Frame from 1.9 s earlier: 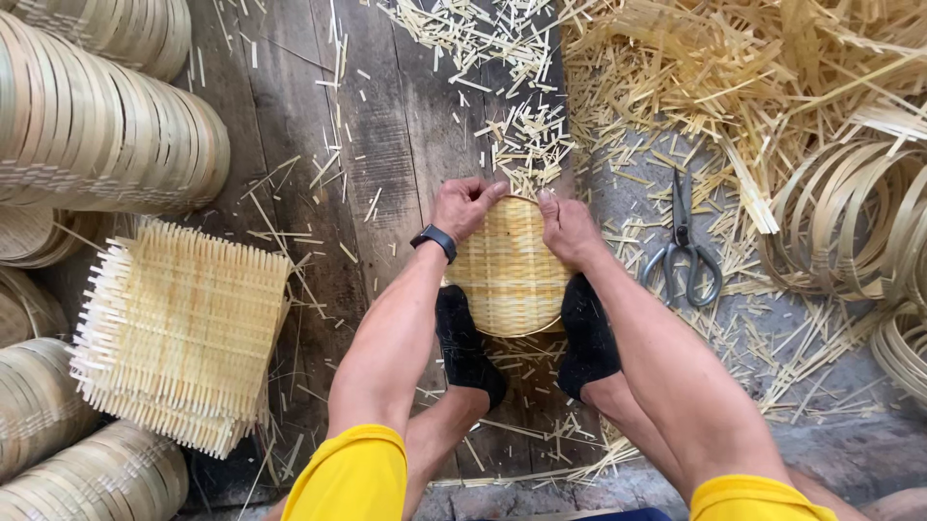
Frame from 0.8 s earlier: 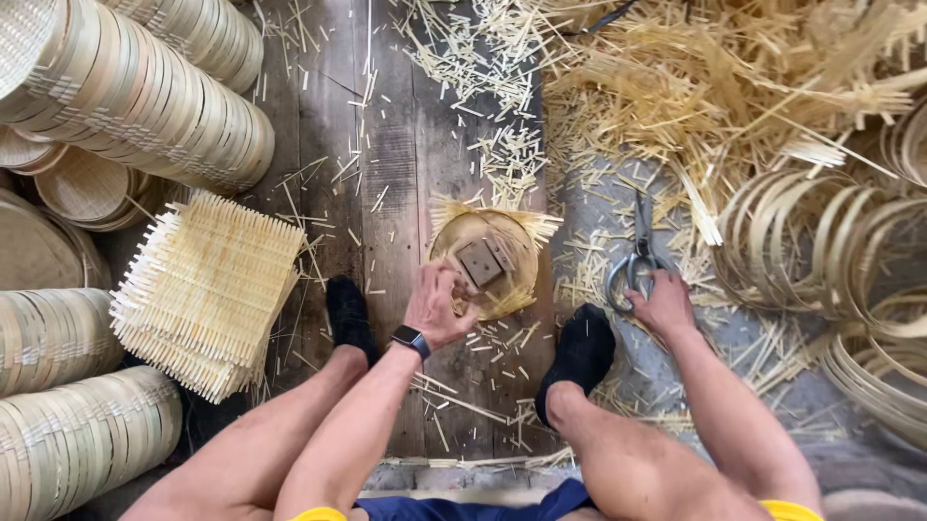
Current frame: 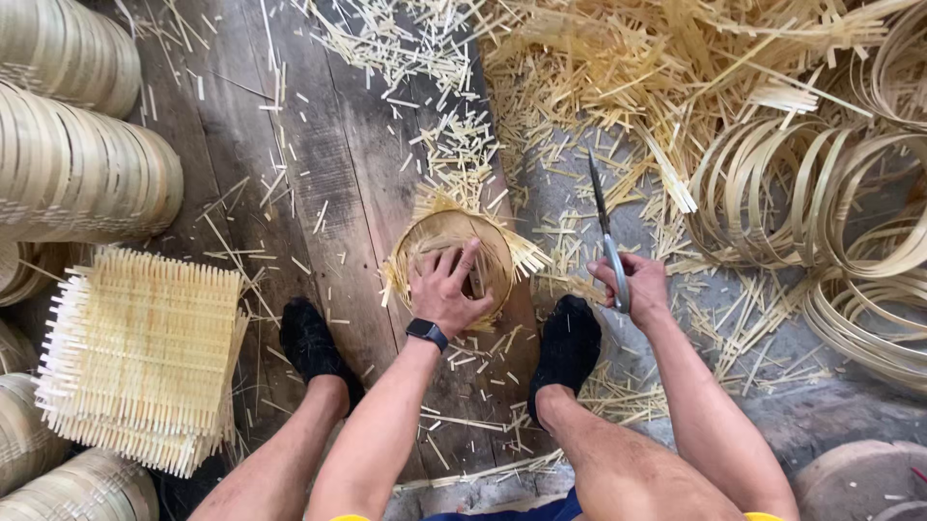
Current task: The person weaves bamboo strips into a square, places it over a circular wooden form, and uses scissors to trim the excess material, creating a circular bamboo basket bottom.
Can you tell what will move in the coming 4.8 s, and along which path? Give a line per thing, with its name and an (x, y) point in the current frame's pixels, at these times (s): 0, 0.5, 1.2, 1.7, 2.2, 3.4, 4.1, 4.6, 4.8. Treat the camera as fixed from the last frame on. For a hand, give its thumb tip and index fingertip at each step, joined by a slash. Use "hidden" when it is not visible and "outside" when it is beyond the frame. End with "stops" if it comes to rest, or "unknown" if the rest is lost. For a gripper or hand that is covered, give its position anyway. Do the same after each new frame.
large metal scissors: (608, 243) (597, 233) (588, 239) (584, 244) (587, 241) (620, 269) (629, 277) (557, 253) (546, 243)
left hand: (487, 291)/(477, 235) (490, 294)/(477, 237) (491, 285)/(416, 250) (491, 281)/(412, 253) (488, 284)/(411, 253) (574, 218)/(566, 167) (578, 230)/(565, 197) (494, 271)/(428, 230) (493, 279)/(432, 229)
right hand: (592, 268)/(600, 265) (582, 259)/(587, 261) (579, 262)/(586, 260) (575, 268)/(585, 269) (580, 267)/(587, 264) (608, 292)/(618, 289) (617, 301)/(627, 301) (562, 272)/(592, 248) (572, 260)/(589, 243)

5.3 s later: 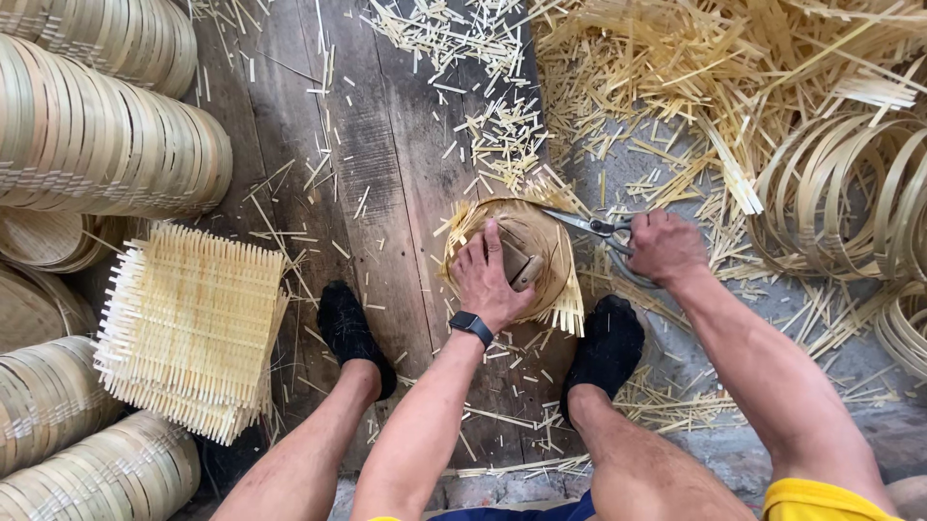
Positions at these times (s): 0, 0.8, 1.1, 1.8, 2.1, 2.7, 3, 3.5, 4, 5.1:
large metal scissors: (604, 230) (594, 226) (585, 224) (608, 233) (592, 227) (595, 229) (598, 231) (592, 226) (597, 231) (666, 193)
left hand: (529, 288)/(488, 218) (540, 294)/(502, 218) (531, 290)/(492, 221) (498, 300)/(528, 231) (522, 302)/(521, 229) (524, 298)/(493, 223) (527, 294)/(488, 221) (538, 288)/(486, 221) (516, 298)/(508, 225) (538, 278)/(516, 228)
right hand: (634, 237)/(648, 232) (629, 229)/(642, 229) (602, 240)/(629, 223) (620, 234)/(647, 225) (625, 242)/(631, 235) (623, 237)/(642, 220) (621, 236)/(638, 223) (622, 232)/(639, 225) (621, 240)/(642, 226) (655, 225)/(686, 219)

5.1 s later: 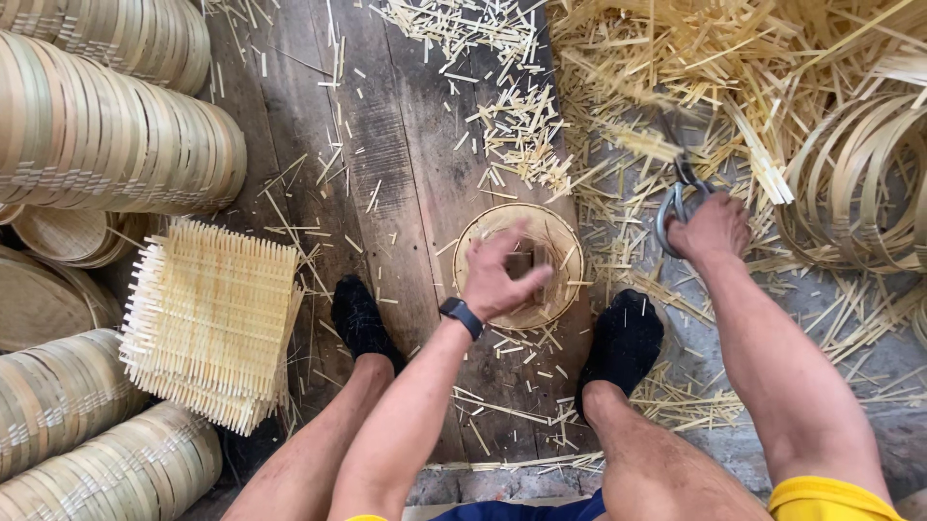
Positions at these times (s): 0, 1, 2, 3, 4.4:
large metal scissors: (684, 181) (712, 189) stops
round wooden form: (520, 265) (527, 278) (515, 276) (530, 282) (505, 258)
round woven bamboo basket bottom: (520, 265) (527, 275) (523, 273) (535, 247) hidden
left hand: (547, 271)/(525, 220) (477, 222)/(467, 220) (494, 322)/(496, 310) (485, 264)/(490, 241) (363, 270)/(327, 243)
right hand: (670, 215)/(704, 208) (587, 270)/(597, 265) (567, 293)/(570, 288) (536, 290)/(550, 254) (550, 279)/(545, 270)

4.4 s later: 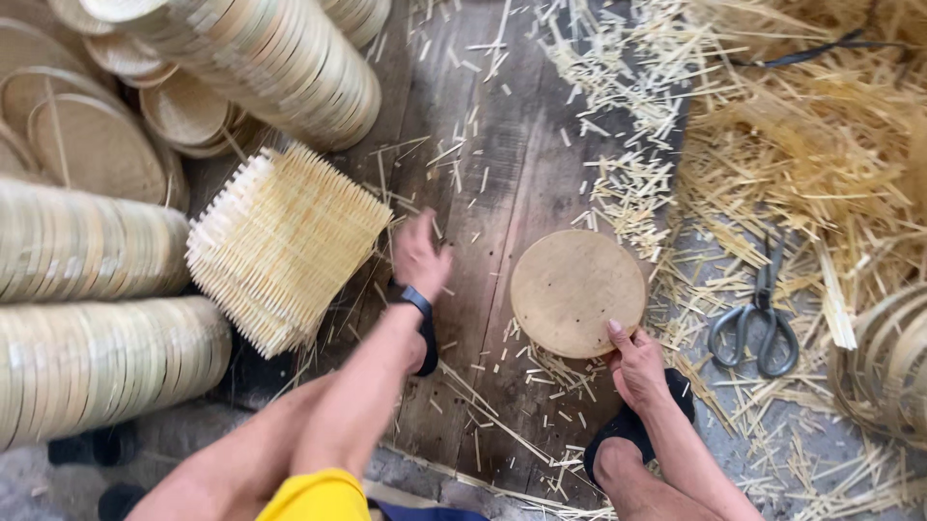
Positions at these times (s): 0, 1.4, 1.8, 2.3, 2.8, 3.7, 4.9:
square woven bamboo mat: (293, 239) (582, 288) (576, 288) (599, 300) stops
left hand: (449, 248)/(430, 212) (531, 287)/(508, 256) (510, 282)/(498, 265) (495, 255)/(479, 241) (486, 246)/(468, 233) (498, 251)/(486, 237) (701, 362)/(727, 348)
right hand: (616, 327)/(607, 318) (631, 315)/(636, 310) (635, 317)/(643, 312) outside outside outside (806, 466)/(877, 433)

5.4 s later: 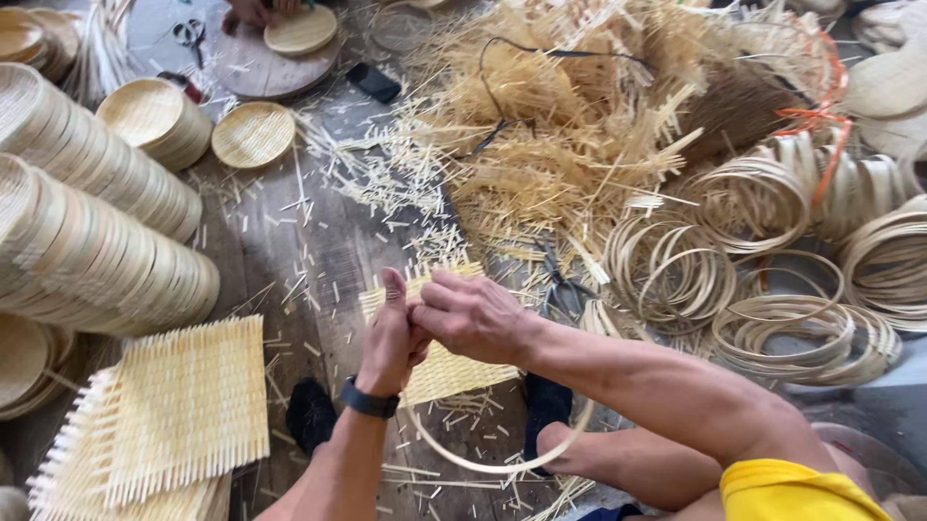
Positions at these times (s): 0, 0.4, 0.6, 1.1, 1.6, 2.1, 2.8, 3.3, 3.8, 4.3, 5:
thin bamboo hoop: (497, 388) (434, 346) (376, 286) (387, 288) (430, 307) (427, 309) (409, 300) (409, 313) stops
bunch of bamboo hoops: (611, 330) (611, 330) (611, 330) (655, 298) (674, 249) stops
left hand: (382, 275)/(409, 329) (358, 287)/(383, 301) (256, 289)/(296, 293) (288, 279)/(318, 289) (333, 290)/(354, 307) (336, 287)/(349, 308) (340, 308)/(339, 296) (358, 333)/(349, 323) (356, 333)/(347, 325) stops
right hand: (426, 328)/(430, 318) (452, 284)/(451, 241) (572, 333)/(595, 276) (630, 366)/(628, 357) (556, 261)/(551, 252) (490, 228)/(483, 260) (461, 273)/(466, 270) (456, 295)/(457, 282) (455, 293)/(458, 284) (457, 296)/(462, 288) (445, 301)/(455, 289)

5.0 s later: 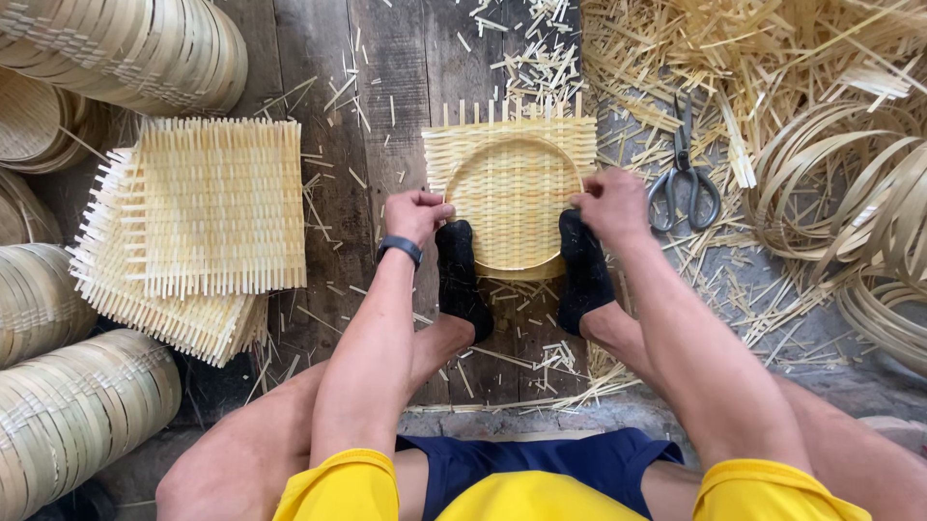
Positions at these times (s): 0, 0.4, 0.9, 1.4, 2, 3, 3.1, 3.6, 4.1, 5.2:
large metal scissors: (682, 169) (682, 169) (682, 169) (682, 169) (682, 169) (682, 169) (682, 169) (670, 198) (658, 225) (597, 222)
round wooden form: hidden hidden hidden hidden hidden hidden hidden (506, 223) (508, 192) (525, 214)
square woven bamboo mat: (510, 192) (525, 187) (522, 187) (525, 184) (509, 210) (513, 201) (531, 183) (504, 223) (507, 194) (522, 219)
thin bamboo hoop: (514, 203) (520, 196) (519, 196) (519, 196) (510, 209) (516, 199) (534, 185) (507, 228) (511, 195) (524, 219)
left hand: (450, 206)/(441, 196) (512, 136)/(512, 126) (512, 134)/(509, 128) (516, 132)/(516, 124) (510, 136)/(504, 146) (532, 162)/(513, 135) (543, 183)/(525, 159) (511, 270)/(485, 237) (534, 222)/(535, 173) (553, 237)/(514, 173)
right hand: (566, 200)/(582, 187) (491, 267)/(485, 208) (494, 246)/(482, 213) (483, 266)/(486, 214) (537, 141)/(533, 156) (677, 112)/(659, 129) (760, 107)/(758, 144) (659, 247)/(684, 230) (649, 262)/(655, 251) (593, 248)/(628, 231)

